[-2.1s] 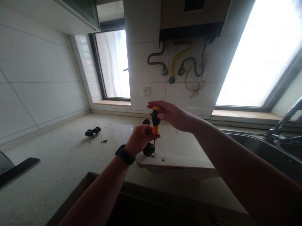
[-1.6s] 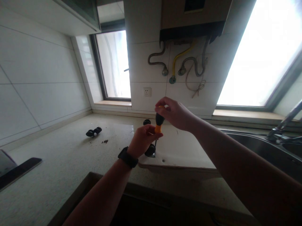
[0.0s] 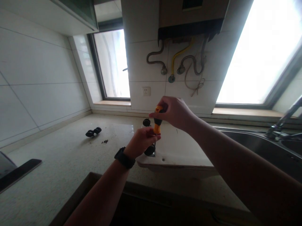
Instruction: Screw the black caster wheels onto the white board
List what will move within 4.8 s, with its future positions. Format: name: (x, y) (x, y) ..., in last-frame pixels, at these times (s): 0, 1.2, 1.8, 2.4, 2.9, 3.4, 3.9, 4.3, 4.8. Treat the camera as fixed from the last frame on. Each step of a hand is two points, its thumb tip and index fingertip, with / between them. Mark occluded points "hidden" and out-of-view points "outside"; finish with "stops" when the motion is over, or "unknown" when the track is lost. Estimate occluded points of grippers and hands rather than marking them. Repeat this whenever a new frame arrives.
left hand: (161, 137)/(161, 135) (163, 132)/(161, 132) (164, 132)/(160, 127) (164, 132)/(160, 128) (165, 133)/(158, 130) (167, 133)/(157, 130) (164, 131)/(158, 131) (162, 132)/(161, 131) (164, 133)/(159, 130)
right hand: (150, 115)/(159, 110) (151, 115)/(150, 106) (149, 115)/(155, 109) (152, 116)/(157, 110) (157, 114)/(150, 104) (162, 115)/(152, 109) (158, 115)/(153, 110) (154, 115)/(154, 110) (152, 114)/(155, 110)

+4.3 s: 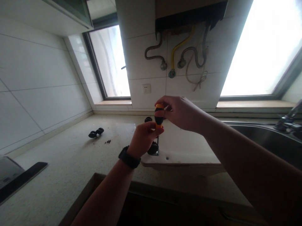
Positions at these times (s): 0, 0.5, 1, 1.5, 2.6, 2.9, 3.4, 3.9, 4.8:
left hand: (165, 130)/(164, 129) (167, 131)/(162, 128) (167, 130)/(168, 129) (155, 126)/(158, 124) (144, 151)/(148, 148) (140, 146)/(153, 148) stops
right hand: (155, 113)/(155, 108) (153, 112)/(156, 108) (156, 113)/(158, 108) (160, 111)/(163, 105) (163, 118)/(161, 109) (160, 115)/(161, 109) (153, 114)/(160, 107) (157, 119)/(153, 112) (156, 117)/(145, 101)

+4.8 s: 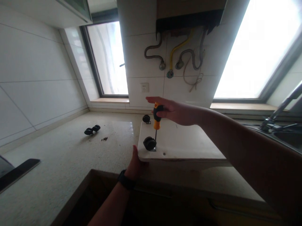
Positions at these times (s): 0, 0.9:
right hand: (156, 114)/(146, 99) (153, 114)/(158, 110)

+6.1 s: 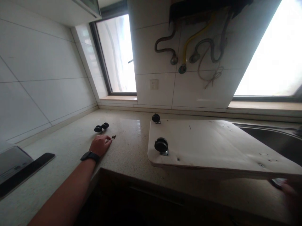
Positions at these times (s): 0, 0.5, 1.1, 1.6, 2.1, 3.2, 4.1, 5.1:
orange and black screwdriver: hidden hidden (245, 185) (231, 203) (226, 200) (227, 161) (183, 132) (169, 127)
small metal screw: hidden (123, 140) (156, 179) (160, 193) (159, 189) (172, 166) (165, 158) (164, 159)
left hand: (112, 140)/(111, 140) (122, 139)/(122, 139) (154, 181)/(156, 160) (156, 197)/(162, 169) (157, 190)/(169, 176) (153, 168)/(150, 152) (148, 163)/(149, 150) (150, 167)/(156, 159)

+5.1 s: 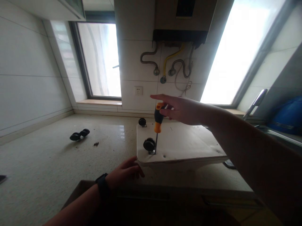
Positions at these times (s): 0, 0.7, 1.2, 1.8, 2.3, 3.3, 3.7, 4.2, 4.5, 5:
right hand: (159, 112)/(152, 102) (156, 115)/(154, 110) (156, 115)/(156, 110) (156, 114)/(159, 109) (154, 113)/(159, 110) (154, 117)/(166, 113) (159, 116)/(159, 115) (166, 119)/(161, 115) (156, 112)/(165, 113) (156, 113)/(164, 115)

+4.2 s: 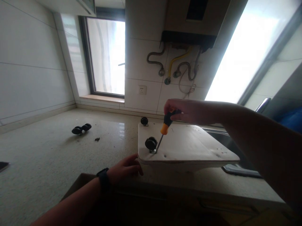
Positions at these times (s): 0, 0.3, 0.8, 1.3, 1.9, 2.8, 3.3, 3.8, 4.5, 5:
left hand: (141, 167)/(145, 158) (141, 167)/(146, 157) (141, 167)/(146, 159) (141, 167)/(145, 159) (141, 167)/(145, 162) (141, 167)/(146, 160) (141, 167)/(146, 160) (141, 167)/(145, 162) (141, 167)/(145, 161) (141, 168)/(145, 164)
right hand: (171, 119)/(167, 115) (162, 111)/(170, 113) (161, 113)/(169, 115) (163, 117)/(166, 115) (160, 116)/(168, 115) (168, 121)/(163, 116) (167, 122)/(163, 114) (162, 118)/(168, 115) (164, 120)/(163, 114) (162, 118)/(169, 115)

